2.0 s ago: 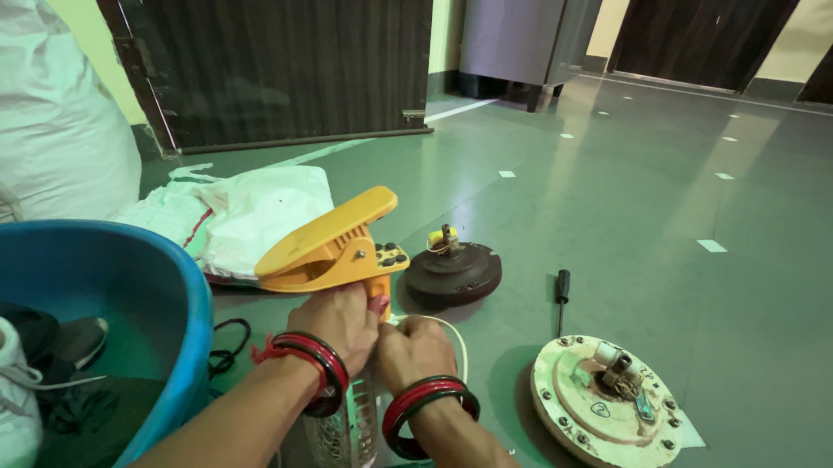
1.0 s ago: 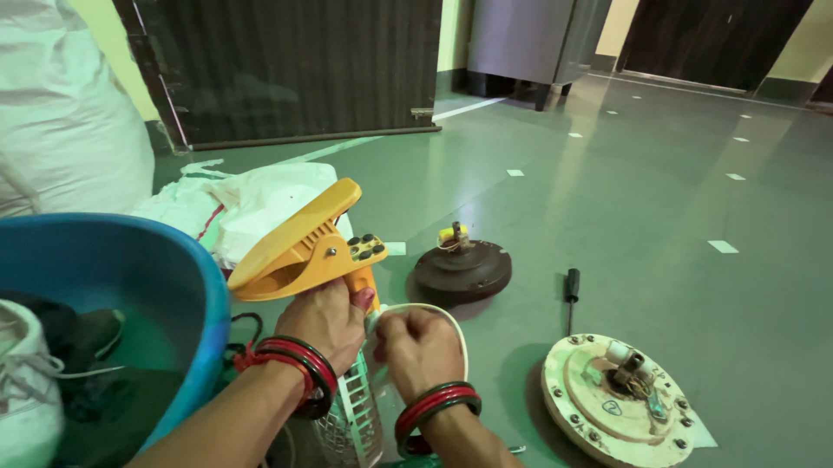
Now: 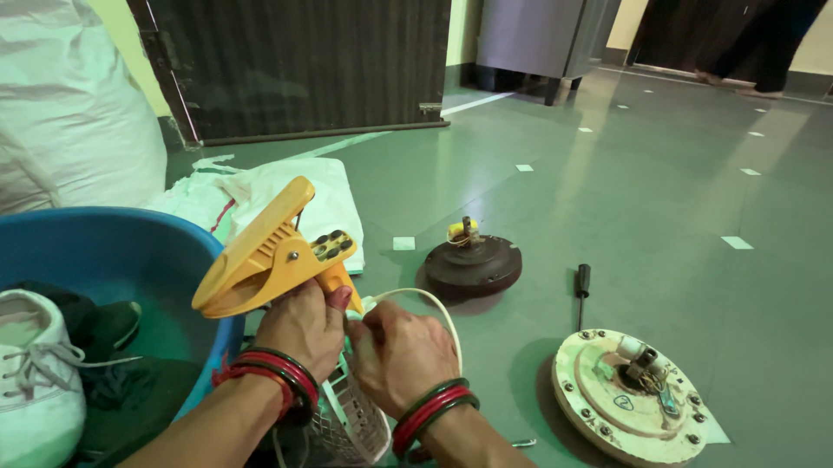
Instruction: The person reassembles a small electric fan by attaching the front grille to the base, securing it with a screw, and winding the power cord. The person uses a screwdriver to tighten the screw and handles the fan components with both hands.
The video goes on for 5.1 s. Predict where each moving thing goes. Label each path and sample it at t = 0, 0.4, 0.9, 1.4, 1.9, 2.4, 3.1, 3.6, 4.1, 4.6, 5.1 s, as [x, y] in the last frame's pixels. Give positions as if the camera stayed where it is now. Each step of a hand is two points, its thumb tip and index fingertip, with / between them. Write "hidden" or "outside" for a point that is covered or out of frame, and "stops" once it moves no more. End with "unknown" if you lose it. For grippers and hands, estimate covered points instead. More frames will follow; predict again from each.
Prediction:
small white fan with orange clip base: [310, 309] [316, 311] [320, 309] [326, 311] [336, 305] [330, 304] [325, 308] [338, 309] [349, 304] [355, 304] [347, 304]
left hand: [346, 292]/[316, 277] [359, 293]/[328, 282] [358, 290]/[331, 277] [371, 292]/[342, 280] [379, 288]/[349, 278] [372, 285]/[347, 278] [368, 287]/[337, 275] [383, 291]/[360, 282] [392, 289]/[365, 282] [391, 293]/[365, 281] [384, 294]/[355, 283]
right hand: [356, 325]/[369, 331] [366, 303]/[380, 326] [370, 331]/[381, 325] [379, 308]/[400, 321] [394, 303]/[395, 322] [379, 320]/[393, 317] [373, 318]/[397, 322] [384, 301]/[399, 318] [401, 302]/[402, 329] [396, 318]/[414, 318] [394, 334]/[411, 322]

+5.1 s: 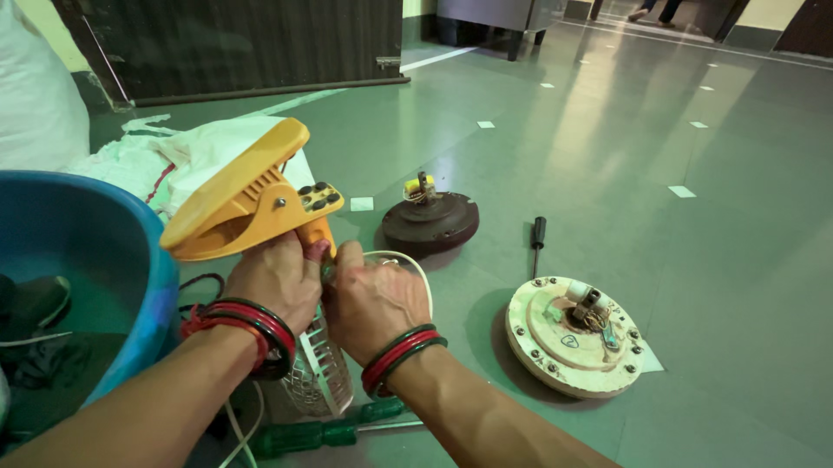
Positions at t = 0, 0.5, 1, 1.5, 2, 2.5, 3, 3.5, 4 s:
small white fan with orange clip base: [281, 257] [263, 262] [253, 259] [251, 257] [266, 260] [192, 277] [217, 262] [270, 251] [271, 246]
left hand: [323, 246]/[293, 236] [304, 242]/[275, 234] [285, 248]/[262, 238] [289, 238]/[262, 228] [304, 241]/[273, 220] [234, 245]/[192, 232] [262, 244]/[235, 238] [313, 235]/[288, 229] [311, 230]/[280, 222]
right hand: [333, 285]/[351, 272] [323, 281]/[335, 275] [310, 283]/[316, 258] [310, 276]/[323, 267] [316, 281]/[334, 270] [258, 291]/[272, 278] [275, 283]/[293, 266] [327, 280]/[337, 264] [332, 272]/[340, 261]

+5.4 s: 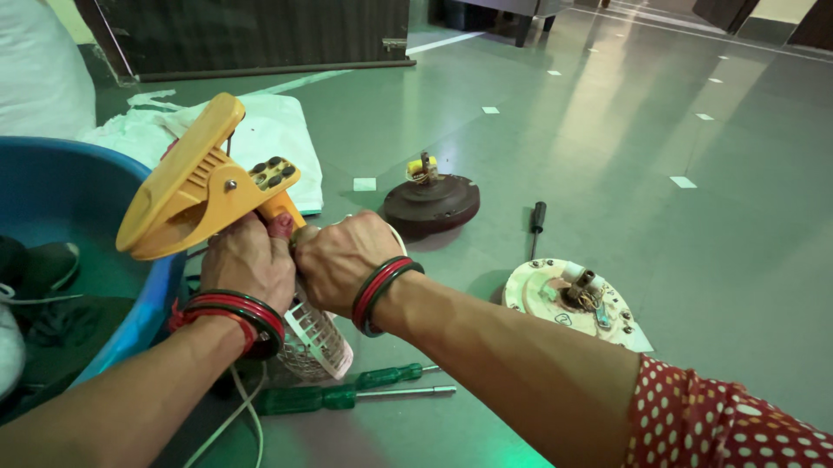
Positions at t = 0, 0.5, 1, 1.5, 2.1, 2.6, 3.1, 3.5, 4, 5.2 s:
small white fan with orange clip base: [247, 234] [245, 233] [241, 240] [221, 241] [263, 221] [272, 221] [306, 244] [321, 266] [302, 265] [270, 168]
left hand: [287, 215]/[254, 210] [282, 220]/[250, 217] [281, 214]/[245, 195] [261, 219]/[226, 214] [300, 212]/[274, 204] [304, 203]/[273, 206] [299, 242]/[249, 246] [313, 278]/[254, 278] [240, 262]/[205, 302] [249, 120]/[177, 59]
right hand: [314, 261]/[326, 255] [304, 266]/[315, 268] [293, 259]/[312, 254] [279, 248]/[310, 242] [309, 236]/[337, 231] [291, 288]/[323, 231] [323, 261]/[354, 239] [340, 251]/[361, 256] [352, 227]/[375, 246] [324, 196]/[361, 191]

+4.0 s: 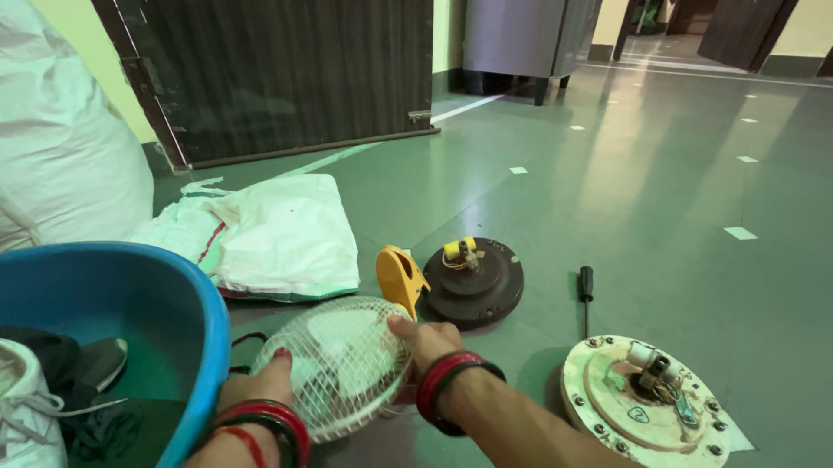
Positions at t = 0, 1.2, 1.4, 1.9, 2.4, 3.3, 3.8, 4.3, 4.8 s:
small white fan with orange clip base: [344, 354] [316, 266] [331, 272] [406, 285] [408, 278] [392, 279] [399, 273] [402, 259] [375, 271]
left hand: [283, 353]/[248, 395] [299, 227]/[236, 176] [317, 239]/[274, 158] [377, 293]/[396, 191] [418, 290]/[403, 175] [399, 204]/[346, 155] [416, 236]/[322, 172] [406, 231]/[364, 168] [387, 276]/[309, 141]
right hand: [394, 316]/[416, 330] [368, 290]/[401, 277] [354, 255]/[366, 128] [429, 296]/[421, 240] [448, 265]/[405, 199] [377, 177]/[367, 187] [363, 195]/[376, 213] [383, 217]/[400, 220] [400, 221]/[354, 198]

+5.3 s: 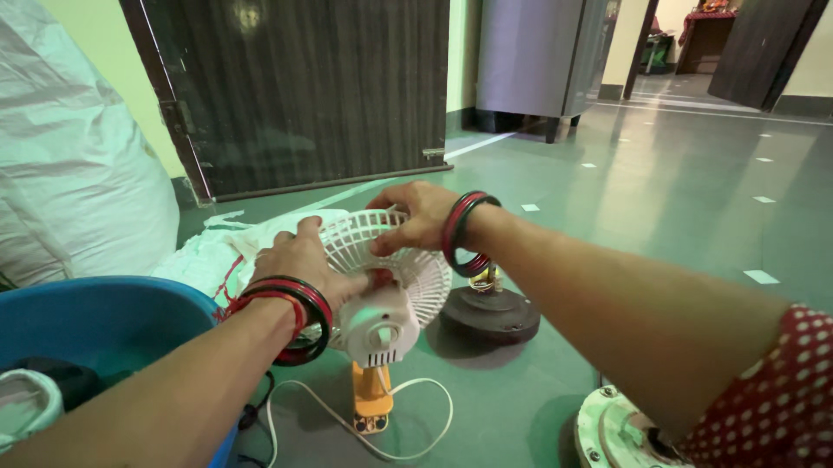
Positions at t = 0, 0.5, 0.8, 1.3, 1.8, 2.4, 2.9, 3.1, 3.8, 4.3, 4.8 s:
small white fan with orange clip base: [377, 306] [349, 309] [357, 316] [363, 328] [360, 330] [379, 357] [371, 367] [354, 378] [352, 345] [330, 333] [319, 332]
left hand: [379, 286]/[311, 233] [324, 272]/[266, 242] [329, 289]/[271, 265] [330, 313]/[279, 289] [299, 303]/[291, 272] [325, 274]/[325, 315] [350, 300]/[333, 304] [351, 301]/[315, 297] [294, 272]/[335, 315] [238, 269]/[281, 301] [244, 252]/[250, 300]
right hand: [380, 254]/[372, 213] [336, 263]/[343, 210] [345, 268]/[355, 220] [347, 277]/[364, 234] [362, 262]/[391, 224] [376, 285]/[436, 323] [445, 382]/[393, 258] [414, 401]/[353, 306] [381, 350]/[358, 297] [342, 310]/[313, 283] [321, 297]/[295, 286]

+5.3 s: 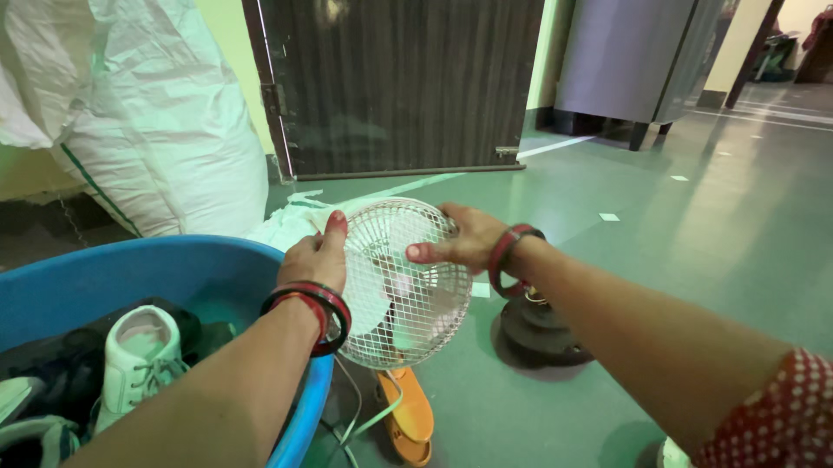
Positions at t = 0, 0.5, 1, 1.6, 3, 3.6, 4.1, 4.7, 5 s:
small white fan with orange clip base: [396, 299] [402, 308] [416, 313] [417, 323] outside stops
white power cord: [351, 432] [351, 432] [351, 432] [351, 432] outside [362, 443] [329, 393] [363, 430] [349, 446]
left hand: [339, 212]/[335, 245] [343, 218]/[340, 256] [376, 229]/[344, 236] [407, 255]/[367, 197] outside outside [362, 298]/[344, 268] [368, 193]/[347, 212] [385, 326]/[369, 332]
right hand: [407, 256]/[431, 221] [429, 264]/[438, 244] [453, 280]/[450, 226] [471, 270]/[470, 202] outside outside [358, 278]/[403, 272] [412, 175]/[404, 188] [392, 387]/[392, 367]

